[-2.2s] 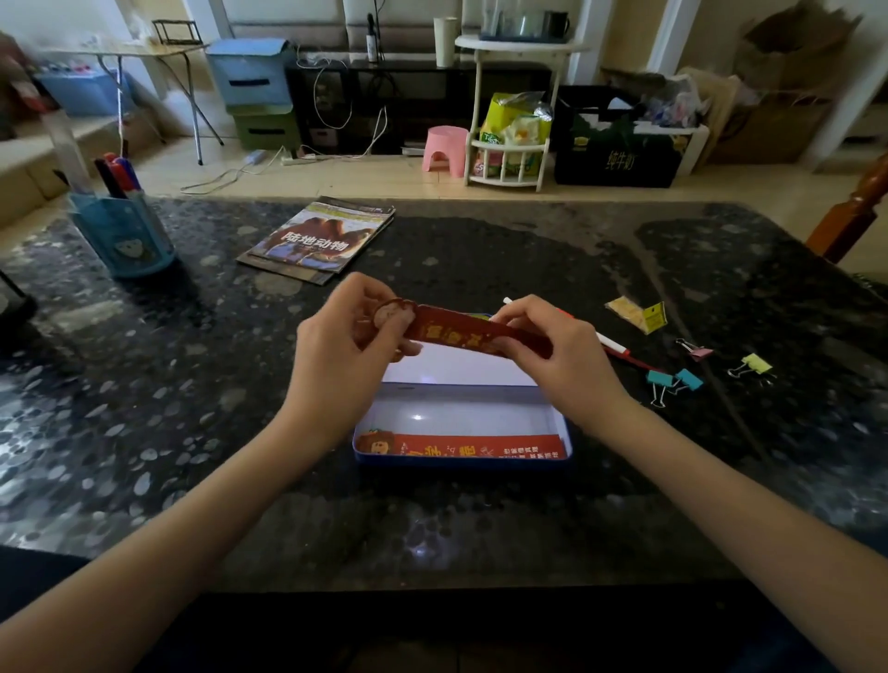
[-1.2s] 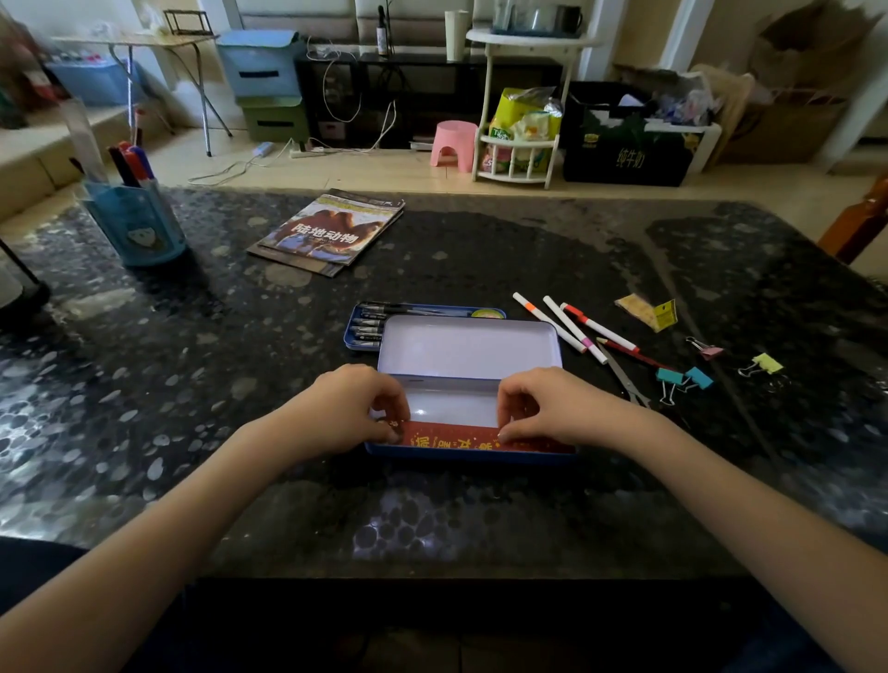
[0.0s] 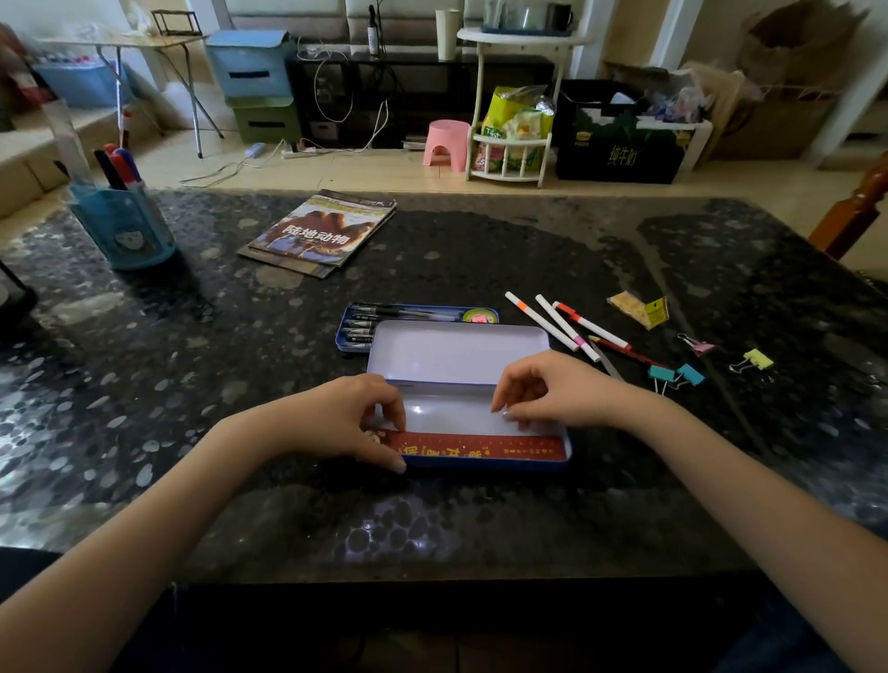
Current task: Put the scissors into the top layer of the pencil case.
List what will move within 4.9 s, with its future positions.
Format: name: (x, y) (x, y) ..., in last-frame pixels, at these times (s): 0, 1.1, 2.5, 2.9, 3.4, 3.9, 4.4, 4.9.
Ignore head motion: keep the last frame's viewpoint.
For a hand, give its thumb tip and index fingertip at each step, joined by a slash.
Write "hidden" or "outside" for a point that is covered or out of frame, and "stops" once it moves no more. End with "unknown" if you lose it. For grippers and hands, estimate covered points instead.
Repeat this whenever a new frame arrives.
black-handled scissors: (612, 369) (622, 398) (461, 393) (429, 413) (417, 443) (417, 447) (416, 448) (423, 448)
left hand: (414, 469)/(407, 430) (372, 393)/(380, 374) (440, 396)/(448, 396) (415, 393)/(424, 397) (395, 406)/(413, 398) (382, 405)/(407, 407) (382, 410)/(402, 409) (378, 392)/(373, 379)
right hand: (503, 414)/(493, 410) (599, 412)/(634, 405) (464, 375)/(462, 387) (495, 381)/(501, 380) (476, 445)/(486, 442) (475, 454)/(486, 448) (468, 455)/(477, 453) (541, 362)/(541, 358)

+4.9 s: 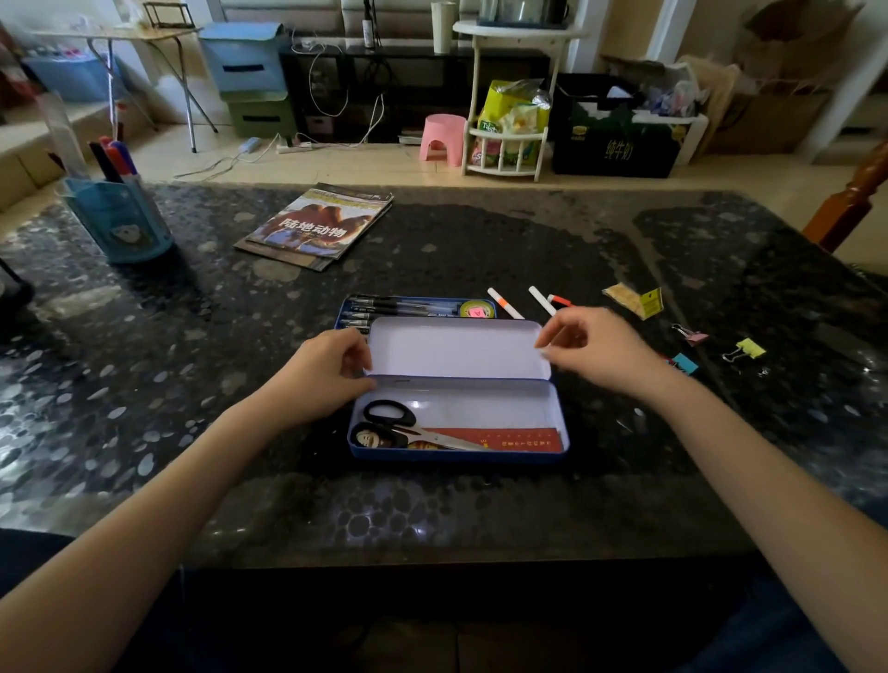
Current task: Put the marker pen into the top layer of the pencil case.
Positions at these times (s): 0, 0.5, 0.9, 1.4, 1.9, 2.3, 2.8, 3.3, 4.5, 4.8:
white marker with purple band: (542, 301) (542, 301) (542, 301) (532, 297) (544, 308) (487, 367) (475, 386) (481, 387) stops
white marker with orange band: (509, 308) (509, 308) (509, 308) (509, 308) (509, 308) (509, 308) (509, 308) (509, 308) (493, 271) (494, 370)
left hand: (377, 382)/(371, 368) (371, 392)/(376, 381) (382, 392)/(380, 382) stops
right hand: (537, 351)/(537, 347) (627, 348)/(623, 331) (574, 333)/(573, 322) (549, 332)/(539, 308) (580, 340)/(565, 332) (535, 384)/(515, 375) (510, 388)/(510, 388) (507, 384)/(518, 385) (490, 271)/(487, 241) (509, 372)/(514, 360)

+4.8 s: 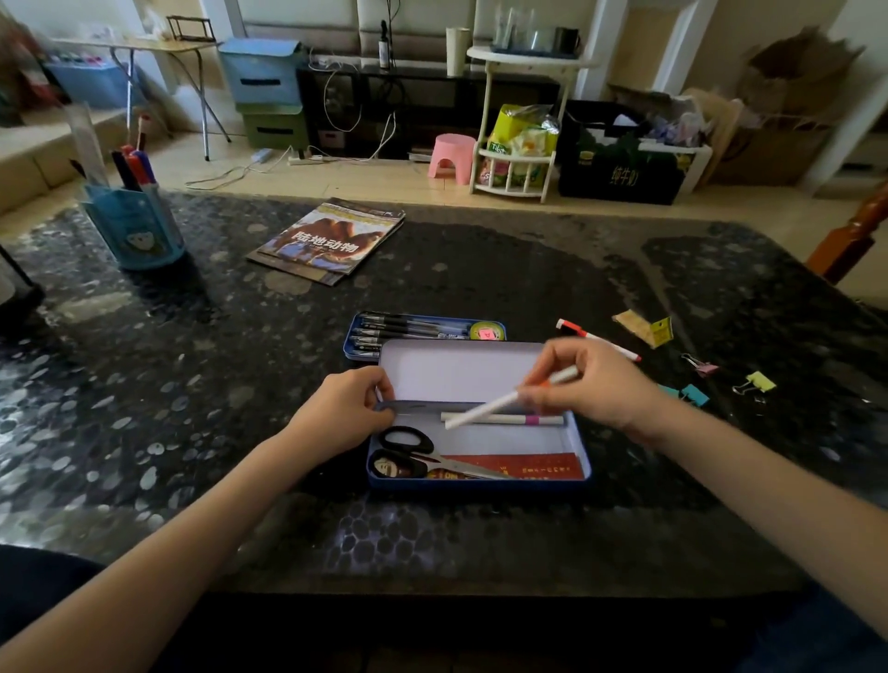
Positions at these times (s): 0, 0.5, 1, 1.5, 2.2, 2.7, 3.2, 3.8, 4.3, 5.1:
white marker with orange band: (512, 398) (493, 424) (510, 428) stops
white marker with red cap: (598, 340) (598, 340) (598, 340) (585, 331) (569, 376) (516, 421) (516, 437) stops
left hand: (398, 410)/(396, 402) (396, 412)/(396, 401) (396, 410)/(396, 401) (402, 407)/(396, 400) (471, 441)/(472, 439) (461, 439)/(467, 431) (452, 433)/(460, 431) (450, 435)/(458, 422) (450, 434)/(459, 420) (445, 428)/(443, 429)
right hand: (521, 397)/(527, 386) (505, 423)/(514, 426) (538, 355)/(535, 354) (591, 335)/(588, 329) (540, 369)/(547, 325) (526, 418)/(522, 418) (522, 444)/(519, 431) (532, 435)/(531, 424) (537, 431)/(544, 420) (535, 435)/(542, 419)

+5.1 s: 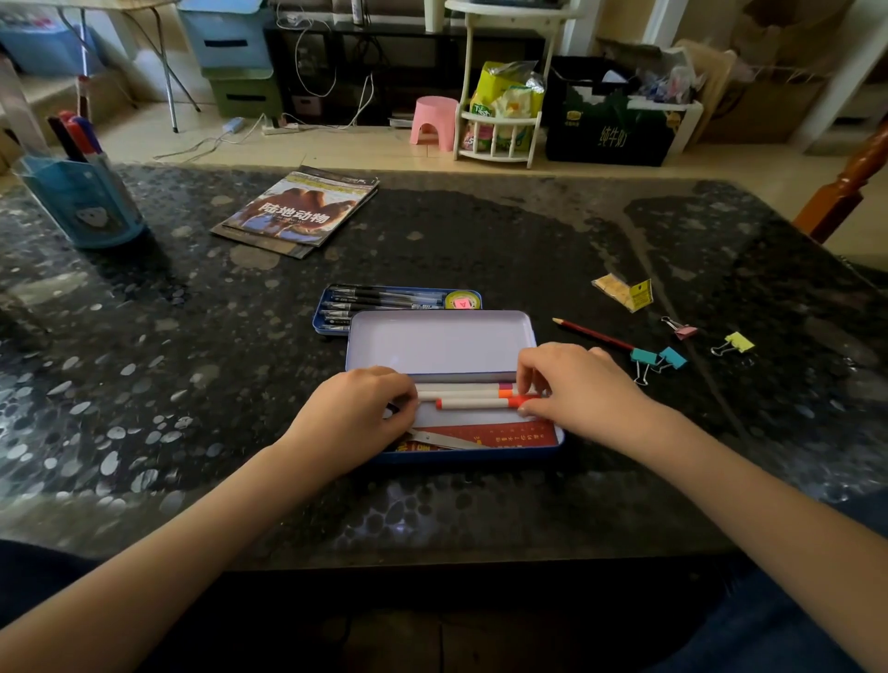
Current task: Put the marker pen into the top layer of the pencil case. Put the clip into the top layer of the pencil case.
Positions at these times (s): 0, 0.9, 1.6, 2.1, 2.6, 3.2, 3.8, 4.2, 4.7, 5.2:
teal binder clip: (642, 357) (642, 357) (638, 358) (635, 360) (601, 351) (533, 413) (541, 415) stops
blue binder clip: (672, 357) (672, 357) (672, 357) (672, 357) (672, 357) (672, 357) (656, 358) (648, 358) (559, 371) (540, 384)
left hand: (416, 401)/(415, 402) (423, 394)/(417, 409) (411, 381)/(398, 407) (364, 355)/(344, 368) (362, 354)/(345, 372) stops
right hand: (508, 404)/(515, 388) (512, 397)/(518, 391) (530, 348)/(549, 346) (626, 370)/(631, 353) (587, 357)/(593, 343) (518, 419)/(525, 405) (611, 342)/(610, 314) (652, 370)/(648, 346) (559, 382)/(536, 363) (527, 396)/(510, 384)

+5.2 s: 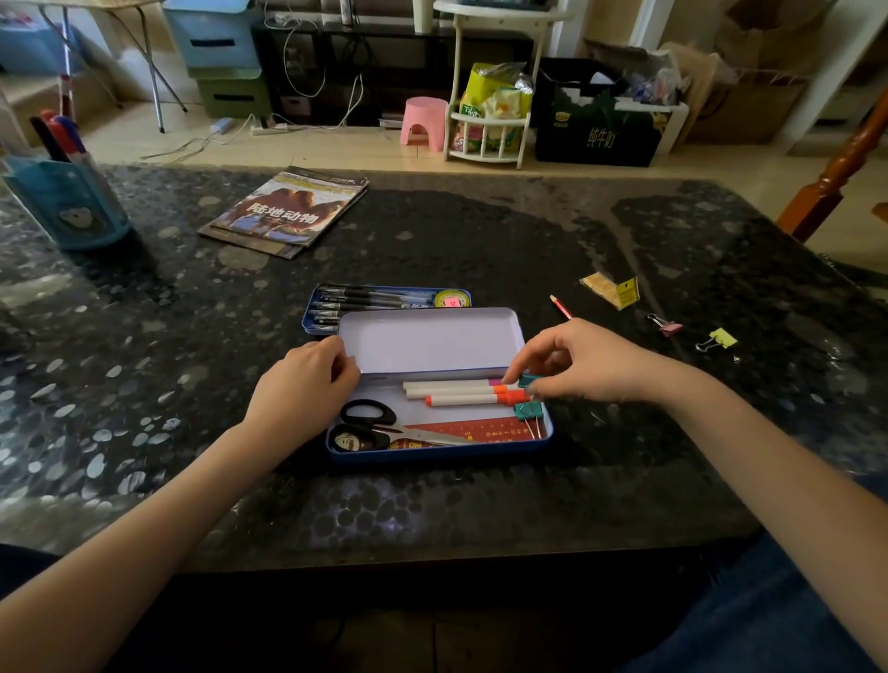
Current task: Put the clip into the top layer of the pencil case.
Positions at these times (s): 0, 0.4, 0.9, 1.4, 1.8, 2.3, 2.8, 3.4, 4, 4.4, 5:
blue binder clip: (527, 380) (536, 403) (534, 381) (529, 433) (527, 433) (525, 436) (523, 437) (537, 438) stops
pink binder clip: (670, 326) (670, 326) (670, 326) (670, 326) (670, 326) (670, 326) (670, 326) (670, 326) (670, 326) (615, 337) (531, 354)
right hand: (515, 392)/(498, 381) (524, 417)/(522, 397) (519, 396)/(520, 374) (525, 435)/(525, 423) (523, 418)/(486, 426) (519, 436)/(501, 431) (517, 437)/(499, 433) (518, 433)/(515, 427) (544, 357)/(535, 358) (659, 344)/(642, 303) (516, 362)/(510, 351)

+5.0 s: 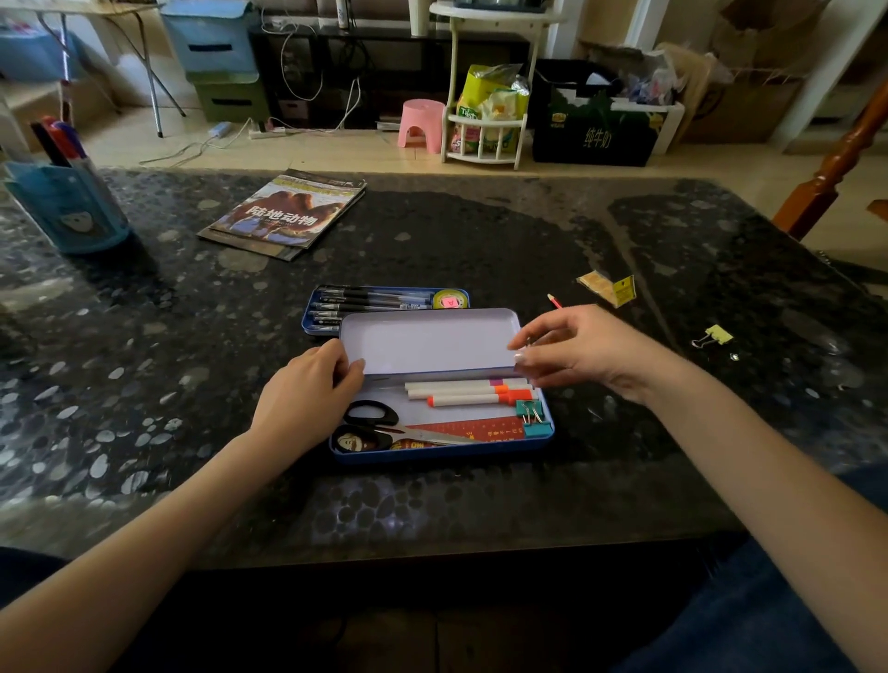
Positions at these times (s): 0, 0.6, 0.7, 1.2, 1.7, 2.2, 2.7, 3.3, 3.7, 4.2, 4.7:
pink binder clip: (527, 351) (507, 427) stops
yellow binder clip: (719, 334) (719, 334) (719, 334) (719, 334) (699, 334) (686, 334) (613, 347) (589, 325) (507, 359) (504, 394) (505, 395)
right hand: (513, 359)/(507, 348) (495, 403)/(495, 392) (494, 408)/(493, 399) (492, 422)/(494, 409) (620, 292)/(615, 283) (695, 337)/(686, 330) (611, 337)/(601, 317) (582, 328)/(575, 306) (505, 365)/(498, 343) (501, 397)/(496, 384) (501, 402)/(496, 387)

